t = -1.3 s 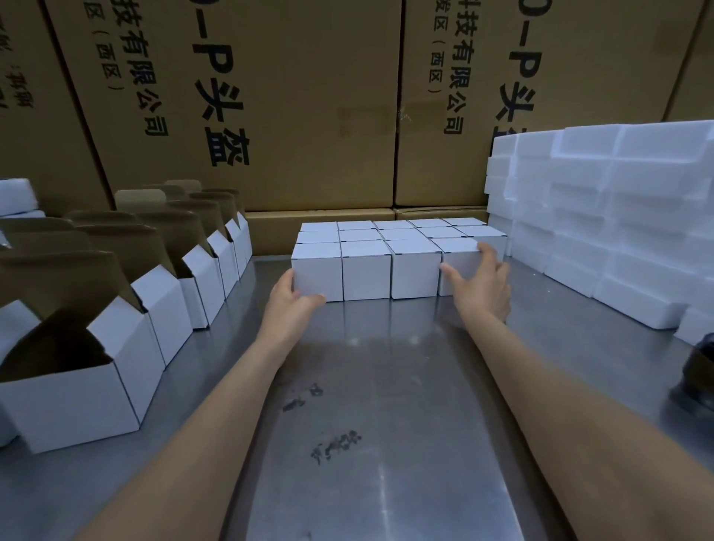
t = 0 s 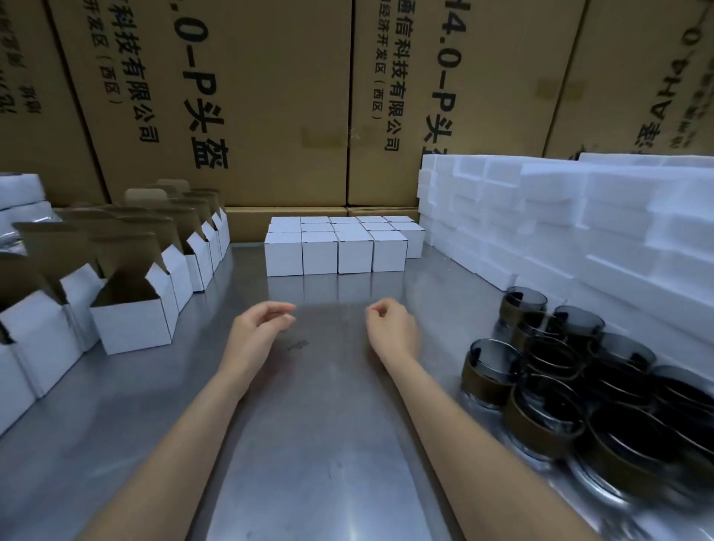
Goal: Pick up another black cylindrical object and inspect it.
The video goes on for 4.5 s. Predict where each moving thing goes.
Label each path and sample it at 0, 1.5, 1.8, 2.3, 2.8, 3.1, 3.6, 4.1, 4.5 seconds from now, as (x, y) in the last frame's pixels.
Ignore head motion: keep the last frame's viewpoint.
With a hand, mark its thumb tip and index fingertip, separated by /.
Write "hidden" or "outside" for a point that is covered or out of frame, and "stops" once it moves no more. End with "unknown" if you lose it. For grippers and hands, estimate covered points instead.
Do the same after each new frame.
dark glass cup with brown sleeve: (522, 310) (309, 337) (304, 350) (316, 343) (318, 340) (325, 337) (318, 337) (328, 331) (333, 329)
left hand: (288, 317)/(295, 308) (316, 366)/(289, 320) (320, 378)/(300, 333) (322, 381)/(307, 326) (318, 377)/(311, 320) (330, 371)/(317, 315) (304, 320)/(307, 368) (332, 357)/(315, 316) (328, 361)/(309, 300)
right hand: (380, 309)/(370, 310) (316, 354)/(295, 348) (324, 367)/(313, 322) (307, 382)/(316, 325) (307, 377)/(320, 324) (324, 330)/(329, 318) (321, 339)/(328, 355) (334, 368)/(332, 320) (328, 370)/(338, 310)

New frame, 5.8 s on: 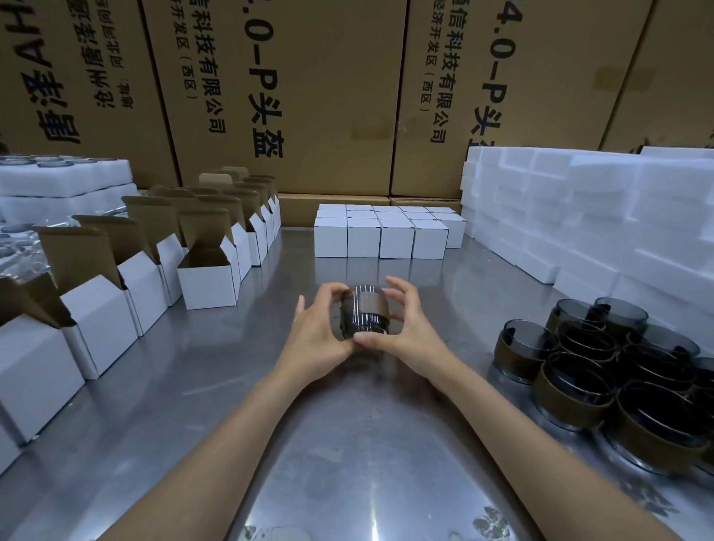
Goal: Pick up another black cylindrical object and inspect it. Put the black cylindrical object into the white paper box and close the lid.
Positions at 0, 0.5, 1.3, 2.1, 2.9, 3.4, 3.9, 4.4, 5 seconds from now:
dark glass cup with brown sleeve: (365, 311) (363, 314) (363, 322) (367, 315) (368, 326) (365, 347) stops
small white paper box: (209, 278) (209, 278) (209, 278) (209, 278) (305, 271) (338, 294) (348, 296) (353, 304) (343, 314)
left hand: (363, 335)/(347, 291) (371, 335)/(352, 290) (326, 340)/(351, 317) (245, 298)/(239, 263) (329, 292)/(328, 260) (329, 285)/(313, 251) (329, 281)/(335, 269) (312, 281)/(322, 290) (311, 288)/(324, 270)
right hand: (354, 336)/(380, 279) (354, 333)/(376, 277) (350, 358)/(370, 316) (353, 323)/(371, 326) (361, 313)/(371, 303) (373, 297)/(374, 286) (365, 297)/(355, 276) (395, 285)/(386, 296) (388, 290)/(380, 305)

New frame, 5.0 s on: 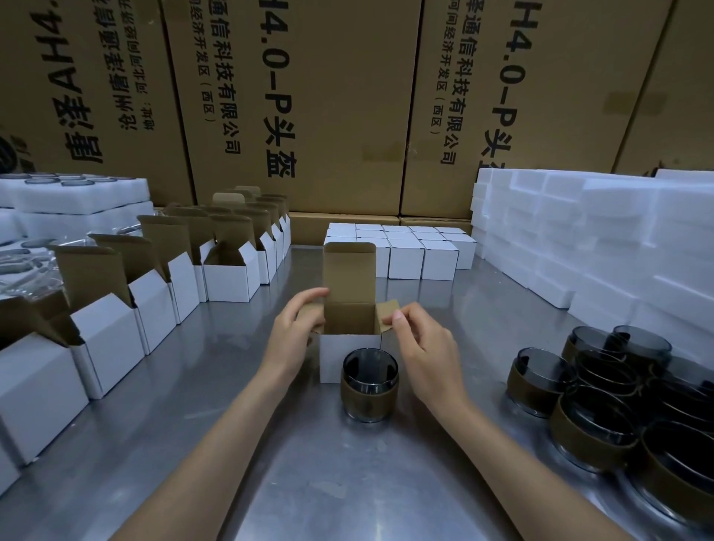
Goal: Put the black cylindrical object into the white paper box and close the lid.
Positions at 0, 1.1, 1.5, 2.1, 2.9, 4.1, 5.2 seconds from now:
dark glass cup with brown sleeve: (369, 385) (369, 385) (364, 393) (365, 303) (367, 337) hidden hidden
small white paper box: (350, 337) (353, 343) (351, 343) (363, 359) (368, 356) (369, 363) (373, 361)
left hand: (319, 310)/(332, 292) (335, 314)/(333, 289) (340, 316)/(335, 290) (343, 321)/(351, 295) (334, 304)/(345, 282) (331, 306)/(361, 317) (372, 337)/(377, 318)
right hand: (397, 314)/(388, 329) (391, 313)/(388, 327) (332, 378)/(374, 384) (355, 317)/(368, 316) (409, 296)/(385, 296) (402, 305)/(375, 317) (388, 320)/(377, 315)

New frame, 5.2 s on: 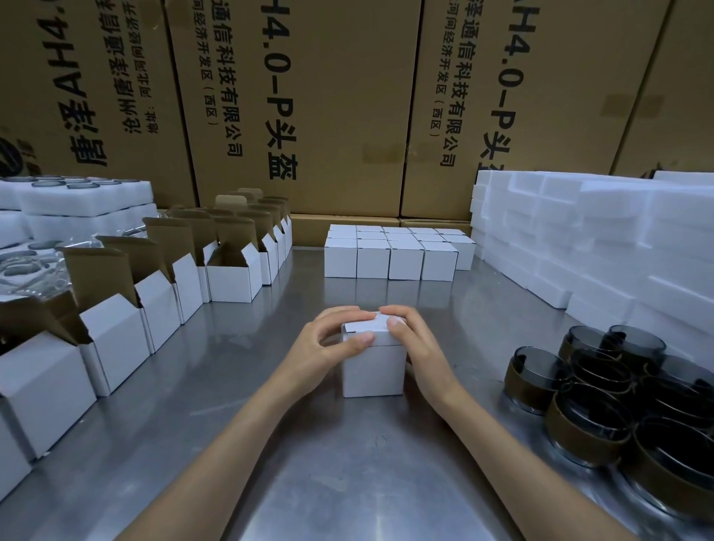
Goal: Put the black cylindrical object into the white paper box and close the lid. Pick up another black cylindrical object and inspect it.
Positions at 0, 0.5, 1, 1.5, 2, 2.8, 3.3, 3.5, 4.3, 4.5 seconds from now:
small white paper box: (373, 359) (370, 349) (378, 323) (488, 280) (471, 261) stops
dark glass cup with brown sleeve: (537, 379) (537, 379) (537, 379) (537, 379) (537, 379) (537, 379) (537, 379) (537, 379) (503, 368) (449, 357)
left hand: (372, 336)/(377, 318) (360, 320)/(378, 315) (340, 292)/(354, 280) (329, 265)/(318, 256) (338, 266)/(320, 249) (338, 267)/(321, 250) (338, 309)/(336, 293) (334, 327)/(340, 318) (345, 350)/(353, 348) (350, 354)/(356, 351)
right hand: (387, 320)/(376, 314) (385, 321)/(369, 313) (356, 334)/(392, 299) (470, 283)/(481, 268) (465, 257)/(484, 250) (458, 271)/(473, 268) (429, 310)/(435, 301) (425, 333)/(426, 321) (417, 343)/(431, 337) (371, 345)/(380, 332)

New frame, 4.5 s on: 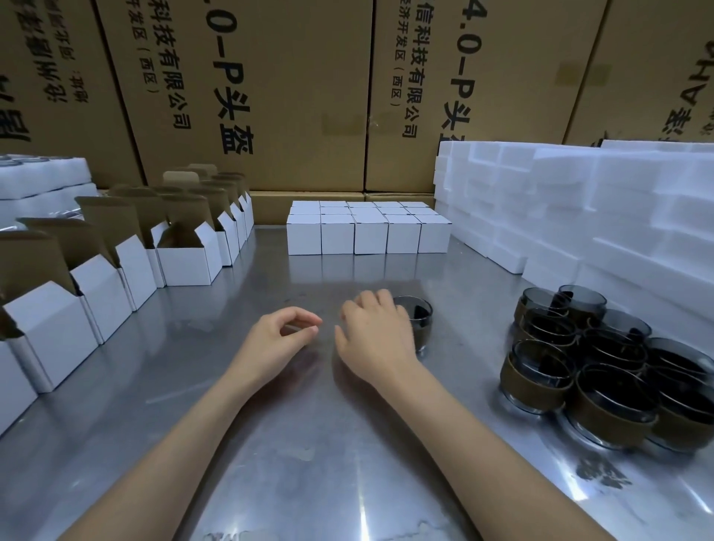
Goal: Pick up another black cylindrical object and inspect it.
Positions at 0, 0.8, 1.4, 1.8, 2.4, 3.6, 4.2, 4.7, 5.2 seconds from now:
dark glass cup with brown sleeve: (412, 325) (345, 325) (336, 321) (339, 322) (331, 314) stops
left hand: (315, 329)/(321, 326) (330, 350)/(327, 299) (333, 349)/(331, 300) (332, 348)/(337, 298) (336, 319)/(318, 317) (331, 342)/(312, 294) (337, 342)/(326, 290) (338, 339)/(324, 289) (331, 341)/(321, 292)
right hand: (336, 319)/(344, 305) (317, 341)/(352, 299) (328, 351)/(339, 298) (324, 352)/(342, 299) (337, 300)/(335, 317) (326, 340)/(343, 288) (326, 343)/(340, 294) (326, 338)/(335, 285) (322, 341)/(339, 282)

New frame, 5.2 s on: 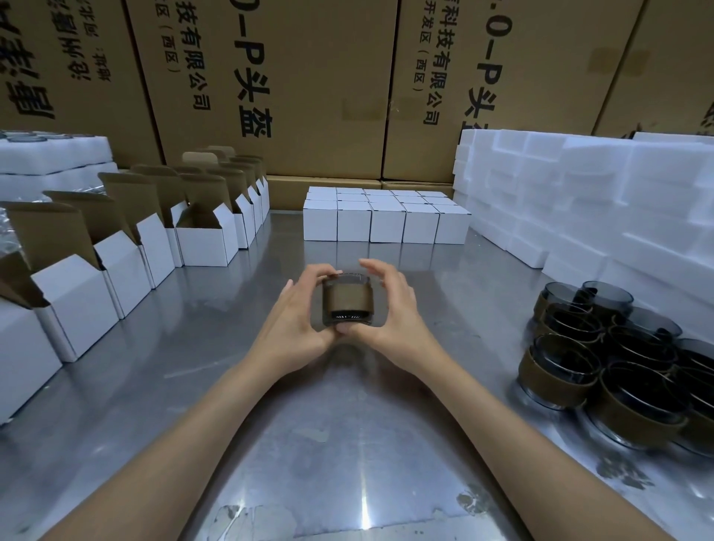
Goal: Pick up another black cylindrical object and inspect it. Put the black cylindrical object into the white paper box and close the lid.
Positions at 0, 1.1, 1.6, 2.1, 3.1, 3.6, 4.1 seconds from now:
dark glass cup with brown sleeve: (348, 299) (355, 318) (354, 320) (353, 318) (356, 331) (359, 338) (359, 338)
small white paper box: (207, 239) (207, 239) (207, 239) (207, 239) (304, 253) (324, 285) (338, 288)
left hand: (347, 326)/(339, 277) (347, 353)/(350, 298) (279, 291)/(269, 259) (268, 258)/(251, 232) (354, 261)/(347, 261) (322, 263)/(291, 229) (324, 278)/(322, 236)
right hand: (338, 325)/(357, 267) (339, 341)/(353, 278) (337, 312)/(350, 281) (339, 308)/(347, 285) (345, 310)/(343, 309) (365, 279)/(346, 272) (364, 274)/(364, 249)

